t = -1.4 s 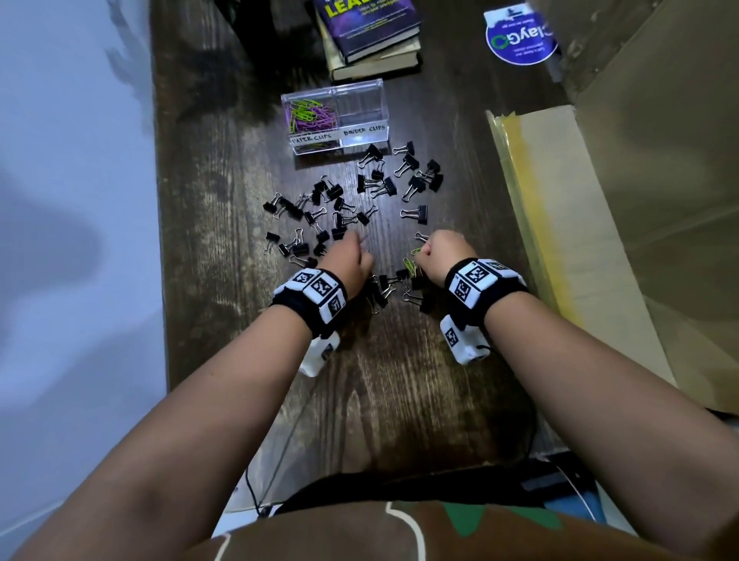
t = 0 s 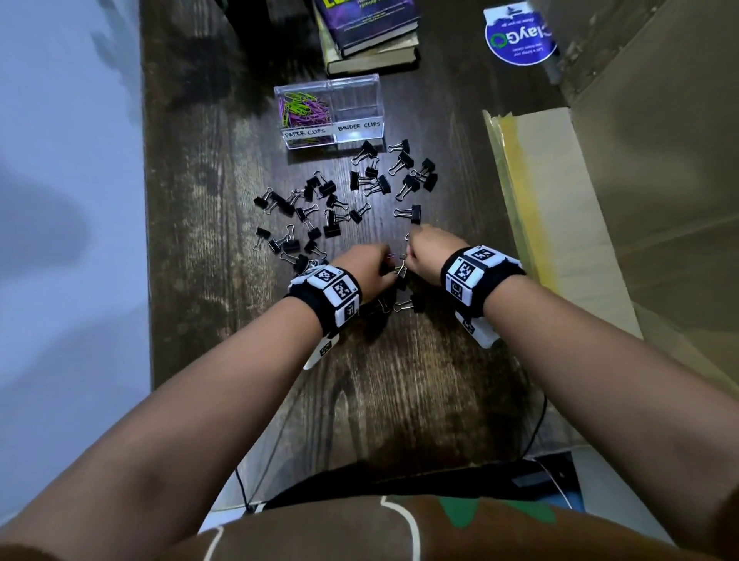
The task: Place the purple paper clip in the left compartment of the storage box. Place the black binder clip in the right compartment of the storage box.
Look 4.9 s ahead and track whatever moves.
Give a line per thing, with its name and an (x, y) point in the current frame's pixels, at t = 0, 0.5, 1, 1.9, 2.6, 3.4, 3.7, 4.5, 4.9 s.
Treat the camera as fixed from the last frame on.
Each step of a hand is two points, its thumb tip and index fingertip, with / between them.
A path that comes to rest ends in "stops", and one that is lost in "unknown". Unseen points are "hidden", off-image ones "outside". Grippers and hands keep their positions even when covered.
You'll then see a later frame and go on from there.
purple paper clip: hidden hidden (309, 227) (281, 97) hidden hidden hidden hidden hidden
green paper clip: hidden (428, 219) (379, 197) hidden hidden hidden hidden hidden hidden
left hand: (395, 273)/(389, 261) (394, 270)/(387, 275) (314, 227)/(312, 228) (278, 95)/(281, 98) (295, 99)/(306, 85) (315, 241)/(302, 235) (305, 237)/(298, 239) (273, 244)/(275, 231) (298, 252)/(283, 245)
right hand: (407, 255)/(414, 249) (427, 213)/(416, 228) (383, 200)/(382, 205) (317, 85)/(307, 89) (337, 161)/(331, 154) (305, 119)/(308, 122) (326, 231)/(325, 217) (334, 215)/(338, 212) (346, 220)/(339, 215)

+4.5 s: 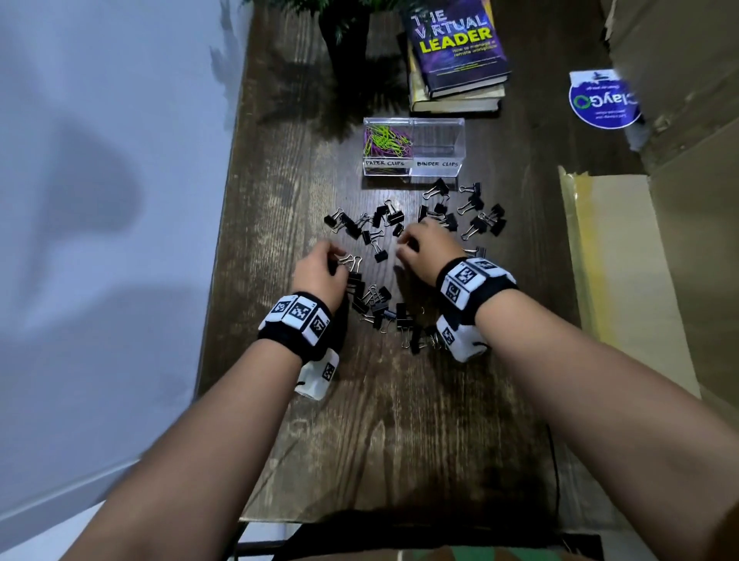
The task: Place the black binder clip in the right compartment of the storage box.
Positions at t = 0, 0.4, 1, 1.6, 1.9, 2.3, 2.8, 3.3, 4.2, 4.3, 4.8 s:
left hand: (339, 263)/(342, 251) (360, 274)/(345, 265) (360, 260)/(354, 259) (423, 125)/(419, 128) (453, 137)/(449, 140) (434, 203)/(431, 196) (420, 218)/(420, 209) (436, 205)/(432, 197) (431, 210)/(424, 203) (435, 214)/(432, 209) (444, 226)/(442, 210)
right hand: (401, 245)/(403, 241) (409, 251)/(403, 245) (412, 231)/(412, 229) (437, 136)/(430, 137) (494, 133)/(482, 131) (471, 206)/(483, 199) (477, 195)/(477, 181) (467, 194)/(472, 185) (497, 150)/(477, 147) (507, 179)/(488, 174) (491, 230)/(483, 218)

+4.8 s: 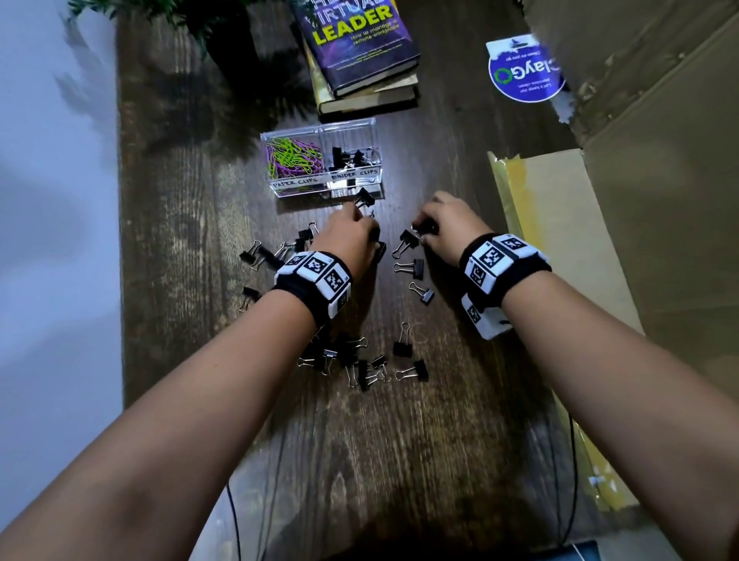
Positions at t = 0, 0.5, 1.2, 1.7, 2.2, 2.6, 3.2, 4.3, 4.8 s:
black binder clip: (423, 294) (423, 294) (423, 294) (423, 294) (423, 294) (427, 306) (412, 273) hidden hidden
black binder clip: (365, 198) (365, 198) (365, 198) (365, 198) (365, 198) (365, 198) (365, 198) hidden (372, 233)
left hand: (375, 242)/(371, 223) (356, 250)/(363, 245) (354, 141)/(354, 137) (388, 264)/(376, 239) (358, 255)/(348, 239) (360, 273)/(349, 260) (354, 191)/(349, 196) (301, 241)/(301, 232) (321, 244)/(313, 232)
right hand: (426, 237)/(417, 224) (378, 153)/(372, 141) (402, 245)/(391, 231) (412, 262)/(413, 251) (424, 276)/(421, 261) (432, 308)/(427, 306) (407, 283)/(413, 280) (352, 202)/(347, 198) (373, 234)/(379, 225)

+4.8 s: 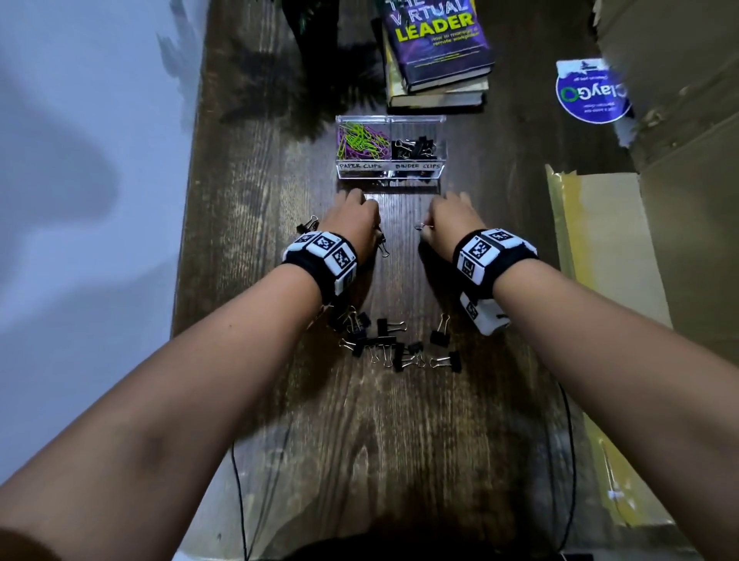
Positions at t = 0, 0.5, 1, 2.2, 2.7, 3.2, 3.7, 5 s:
black binder clip: (423, 226) (382, 234) (373, 228) hidden hidden hidden hidden hidden
black binder clip: hidden hidden (316, 238) (336, 209) (404, 114) hidden hidden hidden
left hand: (375, 228)/(368, 215) (368, 234)/(368, 222) (290, 214)/(292, 212) (350, 204)/(349, 210) (391, 102)/(383, 107) (430, 140)/(411, 121) (334, 264)/(331, 259) (332, 281)/(333, 265)
right hand: (426, 225)/(431, 218) (376, 243)/(384, 227) (372, 214)/(367, 224) (372, 197)/(369, 184) (432, 139)/(429, 136) (472, 133)/(460, 128) (354, 274)/(354, 260) (371, 211)/(365, 214)

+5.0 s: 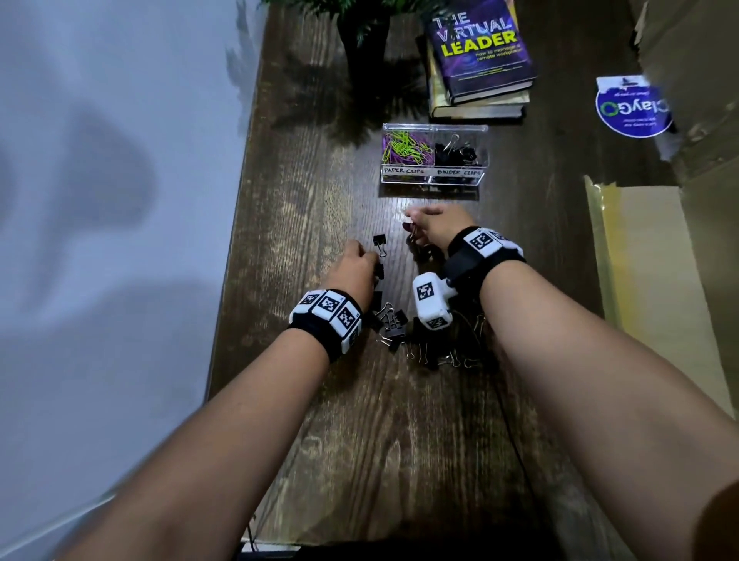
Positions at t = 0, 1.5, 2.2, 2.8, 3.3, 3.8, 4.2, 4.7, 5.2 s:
black binder clip: (475, 336) (475, 336) (475, 336) (470, 330) (466, 325) (501, 345) (491, 352) (467, 332) (464, 316)
black binder clip: (470, 362) (470, 362) (470, 362) (470, 362) (470, 362) (470, 362) (476, 356) (454, 331) (460, 326)
left hand: (371, 279)/(372, 264) (382, 294)/(375, 285) (393, 274)/(385, 270) (466, 128)/(462, 131) (429, 238)/(427, 229) (438, 361)/(434, 337) (443, 357)/(434, 335) (365, 329)/(381, 340) (396, 353)/(378, 332)
right hand: (413, 213)/(406, 217) (437, 211)/(442, 211) (476, 165)/(467, 159) (482, 331)/(467, 320) (471, 332)/(464, 311) (496, 356)/(482, 339) (481, 361)/(485, 349) (453, 340)/(462, 330) (459, 318)/(455, 315)

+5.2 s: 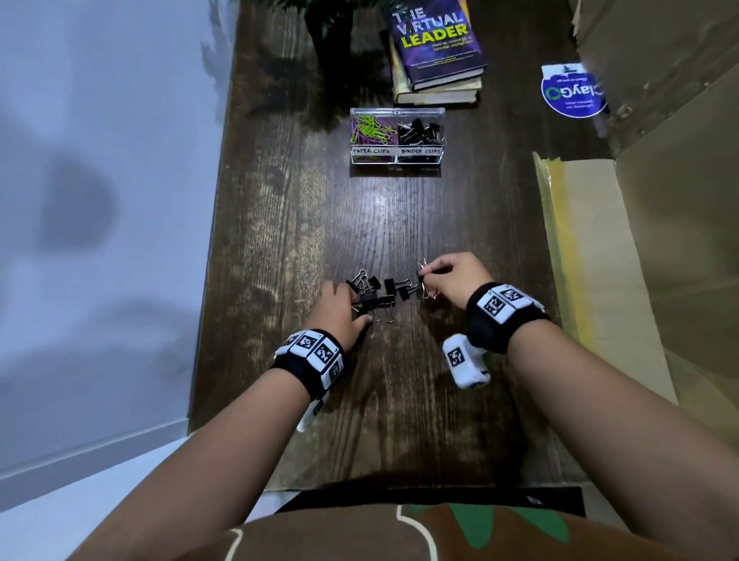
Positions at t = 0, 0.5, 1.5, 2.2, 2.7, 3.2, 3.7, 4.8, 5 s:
black binder clip: (430, 278) (439, 122) hidden hidden hidden hidden hidden hidden hidden
black binder clip: (391, 286) (391, 286) (391, 286) (391, 286) (396, 285) (409, 288) (390, 299) (437, 103) (420, 110)
left hand: (371, 314)/(353, 297) (349, 278)/(347, 280) (413, 127)/(410, 109) (359, 286)/(350, 271) (337, 274)/(351, 274) (369, 304)/(361, 294) (352, 284)/(346, 282) (374, 298)/(369, 297) (370, 297)/(375, 289)
right hand: (425, 279)/(421, 276) (446, 123)/(440, 125) (435, 171)/(424, 170) (417, 274)/(411, 266) (400, 296)/(389, 279) (401, 292)/(402, 282) (385, 303)/(389, 290) (437, 108)/(432, 102) (427, 115)/(419, 111)

